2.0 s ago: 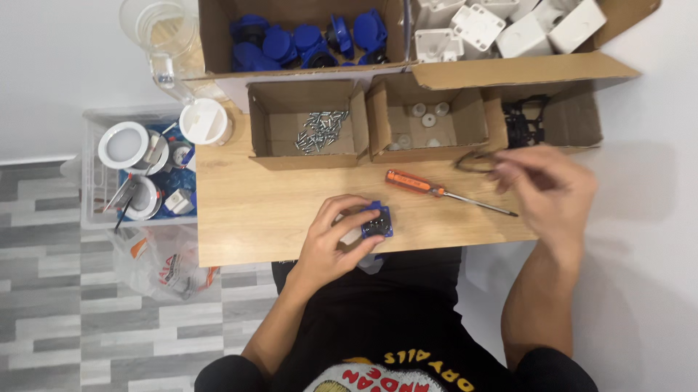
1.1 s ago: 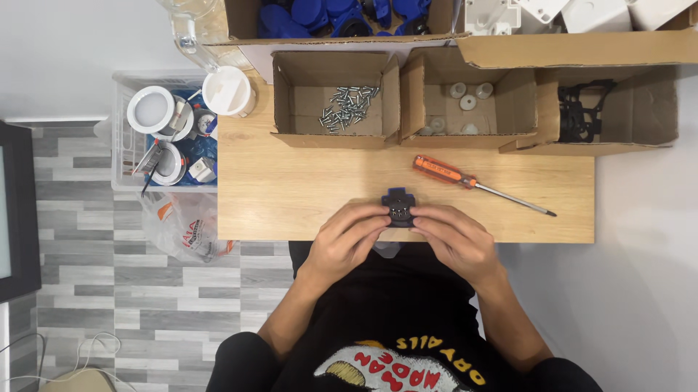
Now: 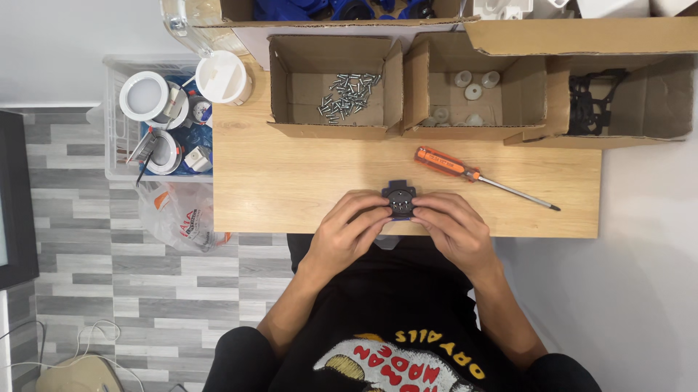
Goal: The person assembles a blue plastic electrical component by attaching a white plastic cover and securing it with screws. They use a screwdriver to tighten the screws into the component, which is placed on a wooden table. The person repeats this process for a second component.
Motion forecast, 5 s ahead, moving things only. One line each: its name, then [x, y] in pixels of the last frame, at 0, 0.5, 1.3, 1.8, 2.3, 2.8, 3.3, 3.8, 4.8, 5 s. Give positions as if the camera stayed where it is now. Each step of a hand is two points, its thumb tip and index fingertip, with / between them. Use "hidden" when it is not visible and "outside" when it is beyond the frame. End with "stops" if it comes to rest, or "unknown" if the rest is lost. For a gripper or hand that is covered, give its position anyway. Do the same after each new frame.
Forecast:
blue socket with black core: [399, 200] [401, 200] [400, 203] [401, 208] [403, 206] [405, 205] [410, 210] [398, 208] [388, 201] [385, 195]
black rubber gasket: [399, 200] [401, 200] [400, 202] [401, 207] [403, 208] [405, 207] [410, 212] [398, 208] [388, 201] [385, 195]
left hand: [390, 215]/[394, 211] [393, 217]/[394, 212] [385, 218]/[391, 220] [395, 226]/[387, 226] [398, 219]/[391, 191] [397, 215]/[397, 197] [400, 207]/[404, 199] [411, 226]/[416, 179] [398, 221]/[396, 172] [393, 219]/[389, 165]
right hand: [413, 214]/[410, 210] [410, 211]/[407, 209] [412, 214]/[409, 217] [415, 229]/[409, 222] [418, 203]/[415, 200] [418, 202]/[422, 200] [422, 207]/[428, 203] [461, 180]/[470, 178] outside outside

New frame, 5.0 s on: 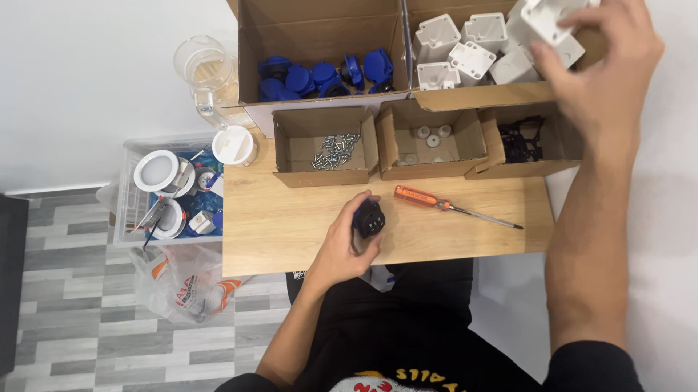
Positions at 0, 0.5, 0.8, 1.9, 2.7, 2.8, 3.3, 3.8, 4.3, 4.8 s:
blue socket with black core: [369, 218] [359, 215] [341, 219] [378, 218] [389, 222] stops
black rubber gasket: [369, 218] [360, 216] [342, 220] hidden hidden hidden hidden hidden hidden hidden
white plastic housing: [554, 17] [425, 203] [402, 217] [394, 224] [391, 226] [391, 226] [390, 227] [390, 225] stops
left hand: [378, 238]/[369, 193] [365, 241]/[352, 188] [355, 239]/[331, 190] [383, 238]/[380, 193] [396, 244]/[399, 212] [397, 244]/[399, 212] [392, 247]/[393, 215] [398, 245]/[392, 216] [401, 242]/[392, 217] [401, 236]/[390, 217]
right hand: [541, 39]/[565, 29] [428, 225]/[440, 207] [400, 235]/[415, 224] [384, 244]/[405, 209] [386, 244]/[406, 209] [387, 244]/[407, 210] [386, 241]/[405, 209] [388, 240]/[405, 208] [389, 241]/[406, 210] [395, 252]/[402, 207]

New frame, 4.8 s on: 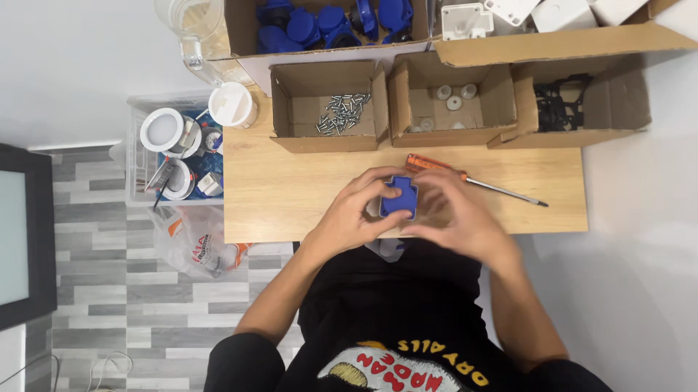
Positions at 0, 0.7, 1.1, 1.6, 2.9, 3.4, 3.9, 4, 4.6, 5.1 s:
blue socket with black core: [398, 197] [404, 204] [403, 200] [400, 199] [390, 201] [391, 207] [396, 226] [401, 230] [403, 250] [388, 232]
white plastic housing: [398, 200] [402, 208] [402, 204] [398, 200] [389, 202] [390, 207] [396, 205] [401, 206] [402, 224] [388, 206]
small white round plug: [444, 93] hidden hidden [436, 88] [420, 202] [418, 208] hidden hidden hidden hidden
left hand: [412, 216]/[402, 195] [389, 204]/[396, 196] [418, 227]/[409, 184] [412, 214]/[409, 184] [398, 224]/[397, 184] [398, 228]/[400, 192] [397, 229]/[411, 228] [401, 233]/[417, 235] [408, 253]/[423, 263] [391, 228]/[405, 238]
right hand: [406, 232]/[416, 182] [445, 104]/[442, 89] [468, 107]/[441, 102] [445, 101]/[450, 99] [423, 209]/[420, 194] [419, 213]/[417, 203] [421, 205]/[416, 208] [422, 201]/[416, 208] [415, 199]/[428, 240] [417, 204]/[409, 215]

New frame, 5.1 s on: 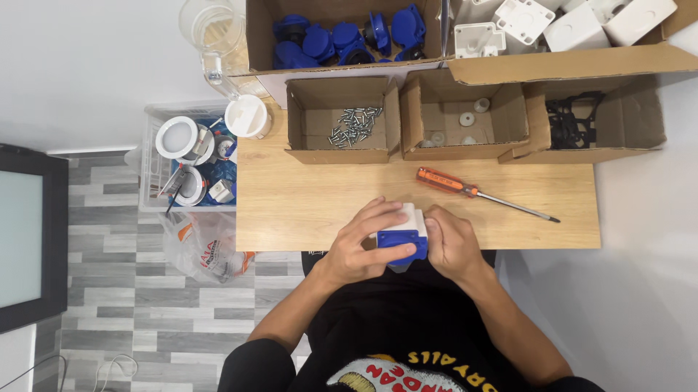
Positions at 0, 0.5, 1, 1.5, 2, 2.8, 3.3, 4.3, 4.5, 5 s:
blue socket with black core: [401, 246] [406, 221] stops
orange-handled screwdriver: [478, 193] [481, 194] [511, 189] [471, 130] [421, 128] [476, 135] [508, 169] [507, 188] [503, 188] [500, 191]
small metal screw: hidden hidden hidden hidden hidden [372, 123] [376, 147] [379, 176] [381, 174] [395, 190]
left hand: [403, 241]/[417, 251] [403, 231]/[414, 208] [412, 238]/[416, 213] [412, 240]/[415, 209] [411, 237]/[416, 206] [418, 247]/[415, 204] [388, 163]/[371, 138] [382, 173]/[379, 169] [385, 174]/[381, 169] [395, 186]/[398, 182]
right hand: [429, 217]/[420, 228] [437, 194]/[438, 169] [494, 206]/[512, 158] [494, 158]/[537, 136] [429, 139]/[446, 130] [502, 156]/[550, 136] [554, 200]/[620, 184] [556, 224]/[611, 201] [546, 224]/[594, 200] [555, 207]/[606, 152]

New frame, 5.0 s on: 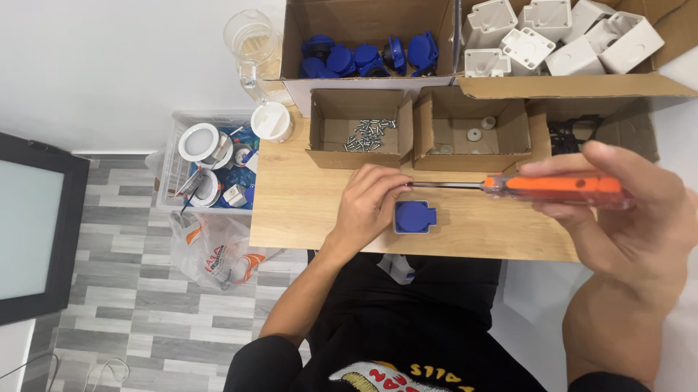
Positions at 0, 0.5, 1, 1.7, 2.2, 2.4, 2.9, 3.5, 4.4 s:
orange-handled screwdriver: [504, 186] [496, 184] [472, 170] [467, 168] [470, 165] [472, 167] [462, 188] [465, 186] [465, 182]
small metal screw: [408, 184] [434, 201] [424, 200] stops
left hand: [406, 185]/[410, 181] [439, 208]/[443, 197] [442, 242]/[436, 195] [439, 238]/[431, 200] stops
right hand: [553, 200]/[596, 146] [493, 177]/[546, 119] [459, 174]/[495, 116] [477, 175]/[479, 112] [450, 153]/[494, 120] [432, 160]/[474, 128] [469, 198]/[461, 155] [422, 174]/[471, 141] [441, 189]/[465, 144]

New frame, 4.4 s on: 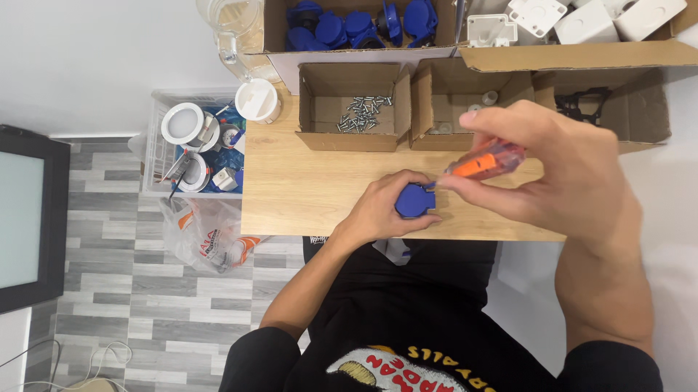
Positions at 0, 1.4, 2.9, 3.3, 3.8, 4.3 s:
orange-handled screwdriver: [467, 168] [472, 166] [457, 175] [460, 172] [459, 171] [459, 181]
right hand: [441, 175]/[468, 126] [422, 154]/[484, 116] [470, 177]/[442, 140] [455, 186]/[459, 142] [422, 181]/[457, 129] [497, 171]/[454, 156]

